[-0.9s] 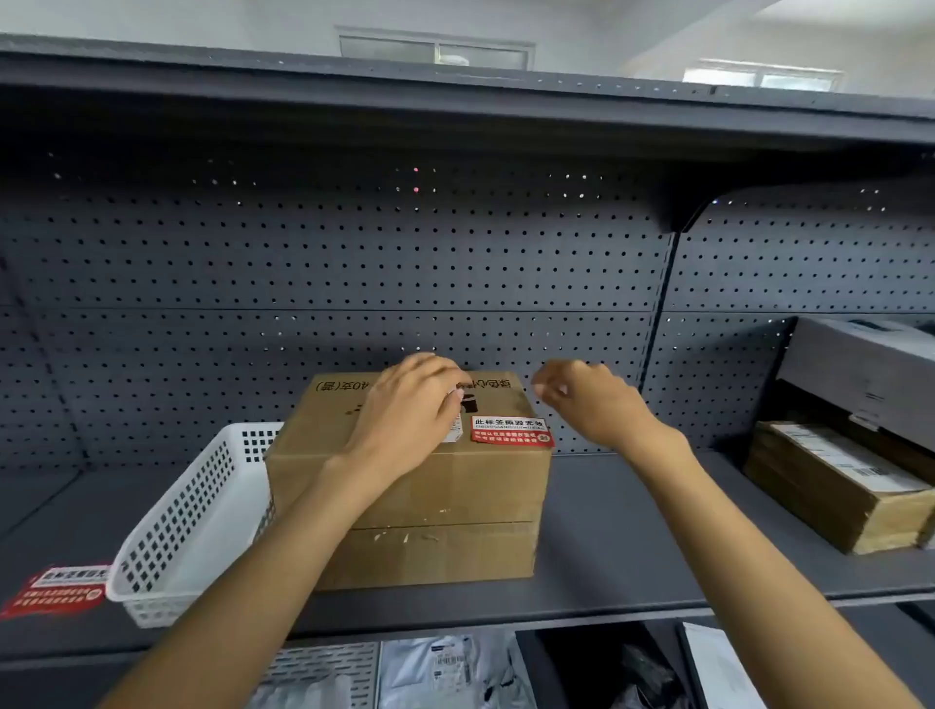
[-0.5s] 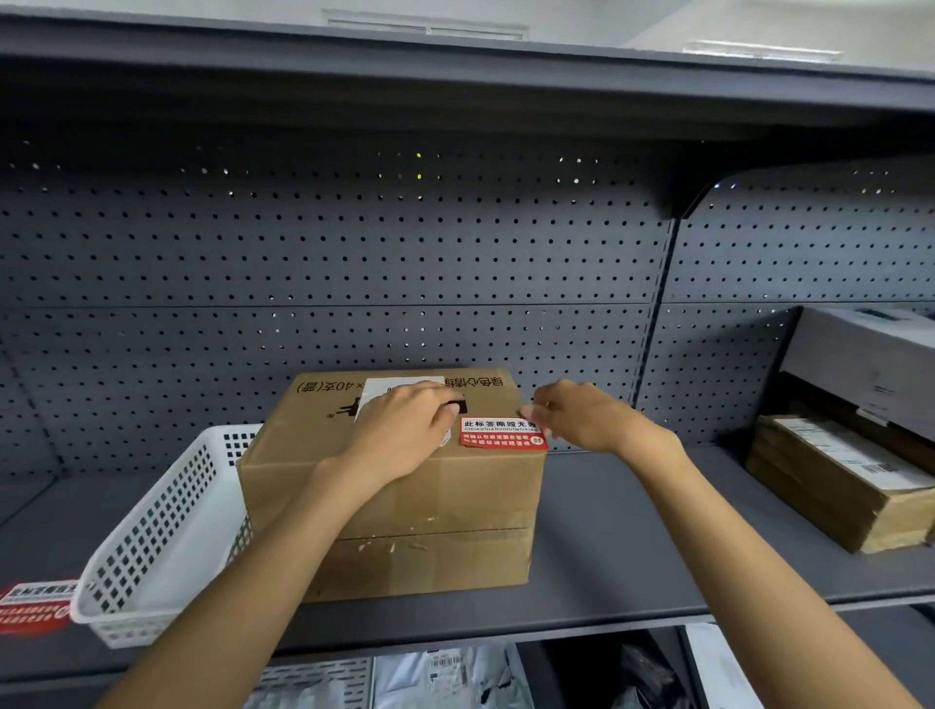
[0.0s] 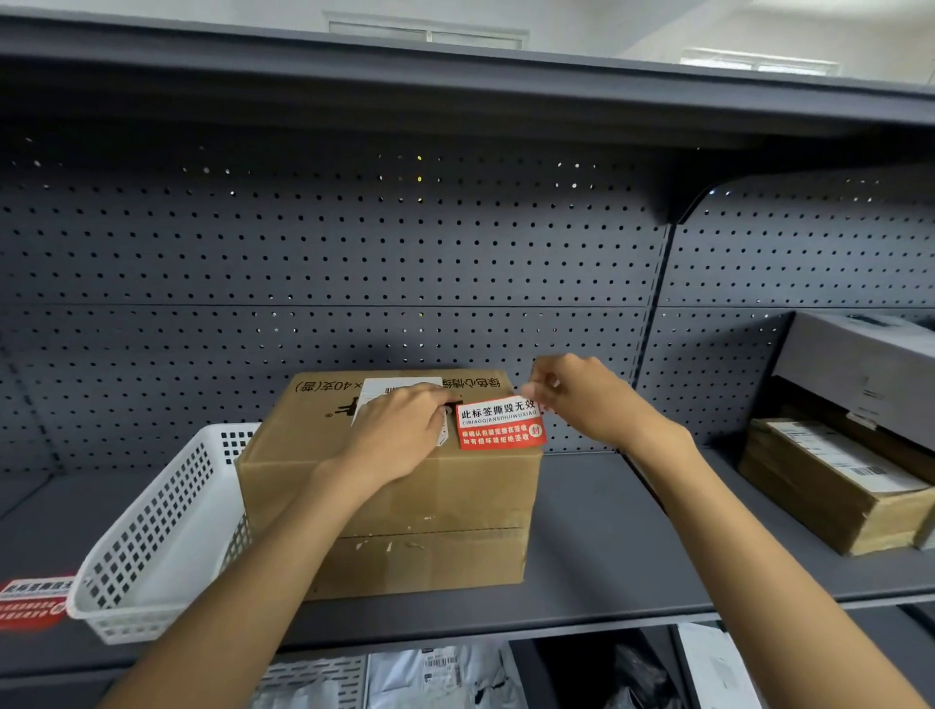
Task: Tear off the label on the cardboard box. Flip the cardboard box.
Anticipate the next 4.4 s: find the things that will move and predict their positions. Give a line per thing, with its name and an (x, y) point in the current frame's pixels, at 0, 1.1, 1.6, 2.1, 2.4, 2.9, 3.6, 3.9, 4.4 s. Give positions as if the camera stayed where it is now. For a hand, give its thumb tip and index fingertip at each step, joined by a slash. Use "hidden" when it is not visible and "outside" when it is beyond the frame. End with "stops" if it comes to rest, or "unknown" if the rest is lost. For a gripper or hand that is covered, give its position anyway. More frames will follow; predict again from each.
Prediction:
brown cardboard box: (394, 482) (391, 489) (393, 516) (393, 474) (398, 465) (404, 461) (397, 462) stops
red and white sticker label: (500, 424) (420, 544) (421, 491) (402, 432) (392, 434) (397, 432) (392, 438) (396, 423) (390, 413)
left hand: (437, 403)/(457, 391) (324, 494)/(303, 437) (316, 410)/(297, 373) (319, 373)/(327, 349) (332, 374)/(324, 334) (360, 387)/(328, 328) (380, 405)/(333, 340) (394, 402)/(356, 350) (354, 412)/(351, 362)
right hand: (519, 384)/(538, 400) (460, 498)/(463, 511) (466, 434)/(468, 455) (454, 396)/(453, 416) (437, 392)/(442, 410) (439, 387)/(448, 408) (409, 396)/(443, 368) (408, 394)/(434, 353) (461, 392)/(454, 356)

